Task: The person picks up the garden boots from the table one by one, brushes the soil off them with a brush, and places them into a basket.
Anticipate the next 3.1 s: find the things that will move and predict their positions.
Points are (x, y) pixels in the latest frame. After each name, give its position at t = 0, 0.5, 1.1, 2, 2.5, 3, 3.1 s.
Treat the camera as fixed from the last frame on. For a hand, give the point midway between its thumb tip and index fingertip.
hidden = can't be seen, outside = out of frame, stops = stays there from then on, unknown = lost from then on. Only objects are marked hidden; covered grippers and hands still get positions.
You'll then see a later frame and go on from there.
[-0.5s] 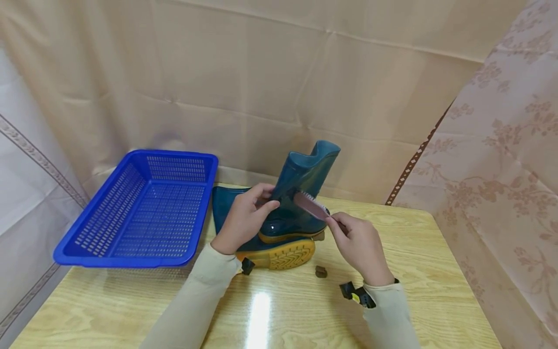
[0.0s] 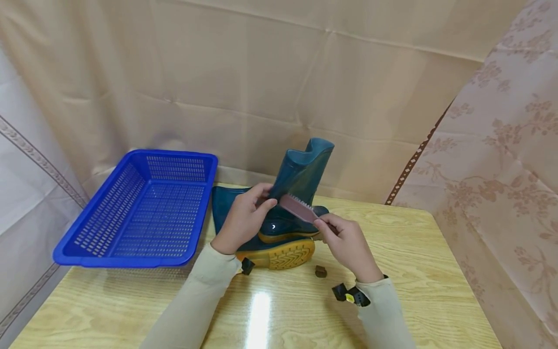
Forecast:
teal rubber boot with yellow sole: (296, 196) (297, 197) (304, 192) (310, 176) (308, 169) (303, 168) (302, 168)
mauve cleaning brush: (302, 210) (325, 208) (342, 198) (349, 195) (329, 232) (348, 218) (351, 211)
brown soil clump: (319, 236) (319, 236) hidden hidden (309, 220) stops
left hand: (278, 196) (280, 192) (282, 175) (287, 154) (281, 151) (271, 148) (270, 147)
right hand: (317, 225) (338, 224) (348, 224) (353, 224) (343, 244) (355, 233) (358, 228)

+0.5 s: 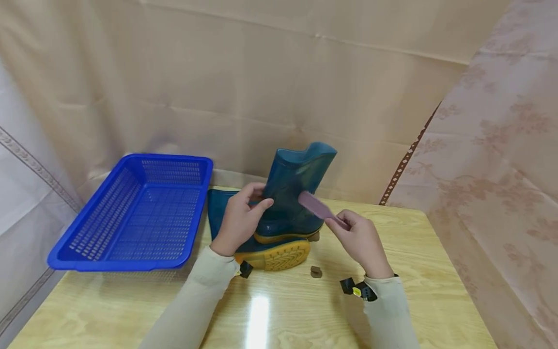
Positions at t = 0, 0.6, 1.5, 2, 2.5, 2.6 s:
teal rubber boot with yellow sole: (290, 198) (297, 193) (302, 177) (300, 170) (295, 169) (294, 169)
mauve cleaning brush: (318, 208) (334, 199) (340, 195) (323, 233) (341, 219) (344, 211)
brown soil clump: (314, 237) hidden hidden (303, 221) stops
left hand: (273, 194) (275, 177) (280, 156) (273, 153) (263, 151) (262, 150)
right hand: (331, 224) (340, 224) (345, 224) (337, 244) (348, 233) (351, 228)

